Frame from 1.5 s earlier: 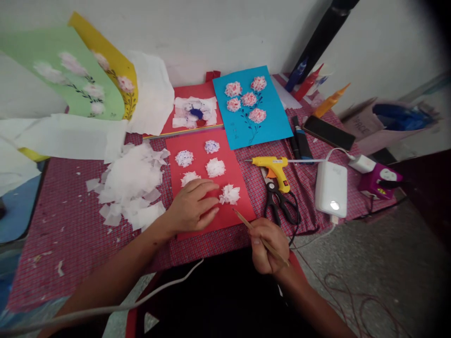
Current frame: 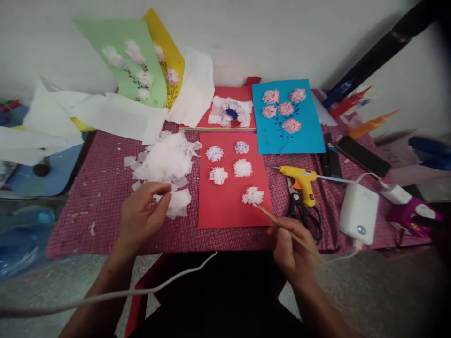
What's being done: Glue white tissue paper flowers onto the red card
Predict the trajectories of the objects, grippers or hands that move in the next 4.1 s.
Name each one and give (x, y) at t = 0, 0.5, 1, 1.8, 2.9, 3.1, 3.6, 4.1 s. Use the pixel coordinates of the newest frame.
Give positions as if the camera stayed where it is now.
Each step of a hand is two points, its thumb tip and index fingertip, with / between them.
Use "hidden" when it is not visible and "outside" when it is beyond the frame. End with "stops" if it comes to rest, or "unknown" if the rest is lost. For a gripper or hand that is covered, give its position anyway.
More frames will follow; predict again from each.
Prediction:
thin wooden stick: (289, 233) (256, 243) (254, 245) (254, 249) (253, 251) (252, 251) (253, 252) (254, 255)
left hand: (170, 194)/(171, 187) (176, 205)/(179, 203) (178, 208)/(177, 203) (168, 207)/(170, 210) (172, 197)/(173, 200) (172, 198)/(176, 194) (177, 196)/(178, 199) (183, 187)/(179, 189)
right hand: (281, 231)/(275, 224) (248, 242)/(242, 237) (246, 245)/(240, 241) (247, 248)/(241, 243) (245, 250)/(240, 246) (244, 249)/(239, 245) (245, 250)/(240, 246) (246, 253)/(241, 249)

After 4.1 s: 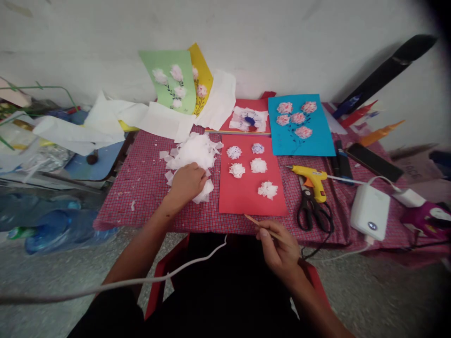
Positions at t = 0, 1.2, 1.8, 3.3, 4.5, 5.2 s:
thin wooden stick: (269, 232) (269, 220) (281, 188) (260, 161) (261, 164) (262, 166)
small white tissue paper square: hidden (239, 199) (260, 198) hidden hidden hidden
left hand: (206, 177)/(202, 179) (238, 198)/(236, 198) (257, 201)/(257, 201) (257, 182)/(260, 182) (252, 185)/(257, 182) (253, 186)/(256, 182)
right hand: (262, 231)/(258, 227) (268, 225)/(264, 217) (276, 186)/(277, 199) (259, 166)/(265, 172) (260, 169)/(265, 175) (259, 172)/(266, 179)

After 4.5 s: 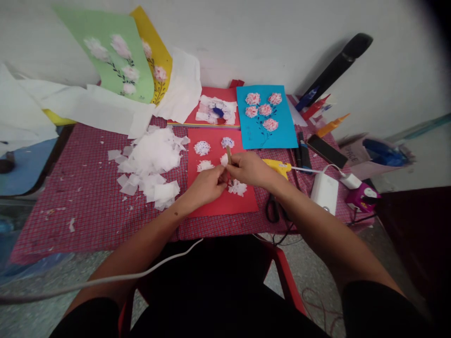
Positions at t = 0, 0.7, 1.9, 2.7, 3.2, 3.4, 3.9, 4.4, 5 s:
thin wooden stick: (230, 161) (230, 164) (233, 160) (248, 194) (236, 232) (223, 223) (221, 230) stops
small white tissue paper square: hidden hidden hidden (222, 192) (213, 201) (211, 199) (234, 211) stops
yellow hot glue gun: (279, 167) (279, 167) (279, 167) (279, 167) (279, 167) (279, 167) (279, 167) (283, 164) (284, 158)
left hand: (222, 184)/(227, 181) (223, 184)/(226, 180) (223, 186)/(227, 182) (223, 205)/(219, 191) (220, 209)/(224, 211) (217, 208)/(222, 208) (233, 217)/(236, 219) (230, 213)/(235, 212) (230, 215)/(231, 218)
right hand: (229, 167)/(234, 174) (228, 170)/(235, 177) (233, 164)/(240, 172) (252, 195)/(248, 193) (243, 232)/(232, 224) (289, 183)/(292, 177) (287, 175)/(285, 177) (283, 178)/(285, 178) (279, 178)/(282, 177)

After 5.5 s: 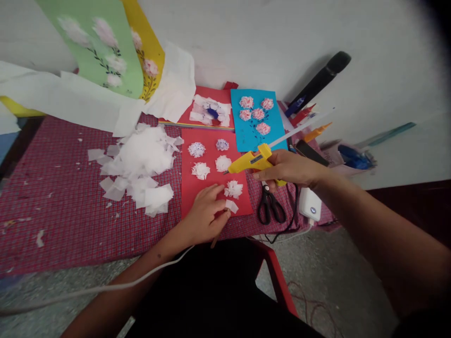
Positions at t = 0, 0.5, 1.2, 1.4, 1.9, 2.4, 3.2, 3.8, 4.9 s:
yellow hot glue gun: (255, 161) (246, 162) (233, 169) (233, 170) (233, 173) (234, 171) (234, 172) (234, 172) (249, 167)
right hand: (252, 180)/(256, 177) (244, 178)/(249, 179) (240, 181)/(248, 183) (240, 182)/(246, 185) (241, 183)/(247, 185) (239, 181)/(247, 183) (240, 182)/(246, 184) (240, 181)/(247, 183) (249, 181)/(255, 182)

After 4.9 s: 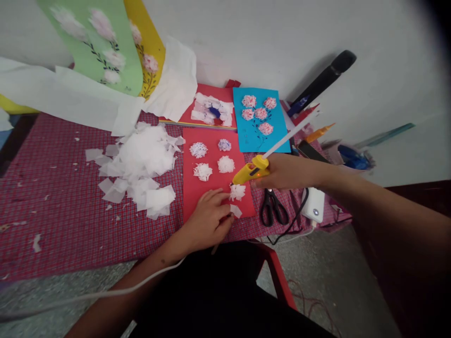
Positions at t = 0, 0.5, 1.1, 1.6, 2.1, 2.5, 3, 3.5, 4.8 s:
thin wooden stick: (218, 240) (222, 236) (221, 233) (230, 238) (259, 234) (249, 174) (231, 174) (224, 171) (225, 171)
small white tissue paper square: (235, 210) (234, 209) (228, 207) (227, 206) (241, 205) (230, 187) (227, 188) hidden hidden
yellow hot glue gun: (254, 169) (286, 168) (280, 171) (284, 172) stops
left hand: (232, 217)/(234, 217) (233, 216)/(231, 219) (227, 216)/(225, 219) (233, 215)/(233, 218) (244, 221)/(244, 226) (215, 181)/(221, 176) (217, 188)/(220, 187) (222, 194)/(222, 193) (224, 195)/(228, 192)
right hand: (254, 184)/(259, 185) (286, 169)/(284, 176) (284, 166)/(276, 179) (265, 215)/(256, 211) (258, 234)/(248, 232) (248, 179)/(243, 182) (229, 174)/(231, 179) (225, 175)/(230, 181) (225, 176)/(233, 180)

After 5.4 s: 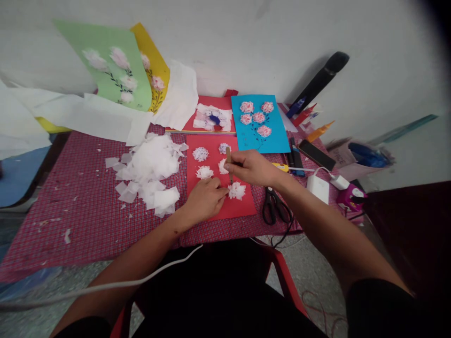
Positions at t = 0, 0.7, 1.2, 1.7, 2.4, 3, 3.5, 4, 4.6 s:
thin wooden stick: (229, 164) (279, 214) (267, 209) (270, 209) (267, 214) (265, 211) (263, 213) (262, 213) (267, 214)
right hand: (226, 167)/(236, 172) (269, 209)/(267, 206) (260, 205)/(256, 198) (263, 207)/(260, 198) (261, 210)/(257, 201) (260, 210)/(256, 202) (259, 210)/(255, 205) (257, 211)/(253, 206) (262, 211)/(260, 209)

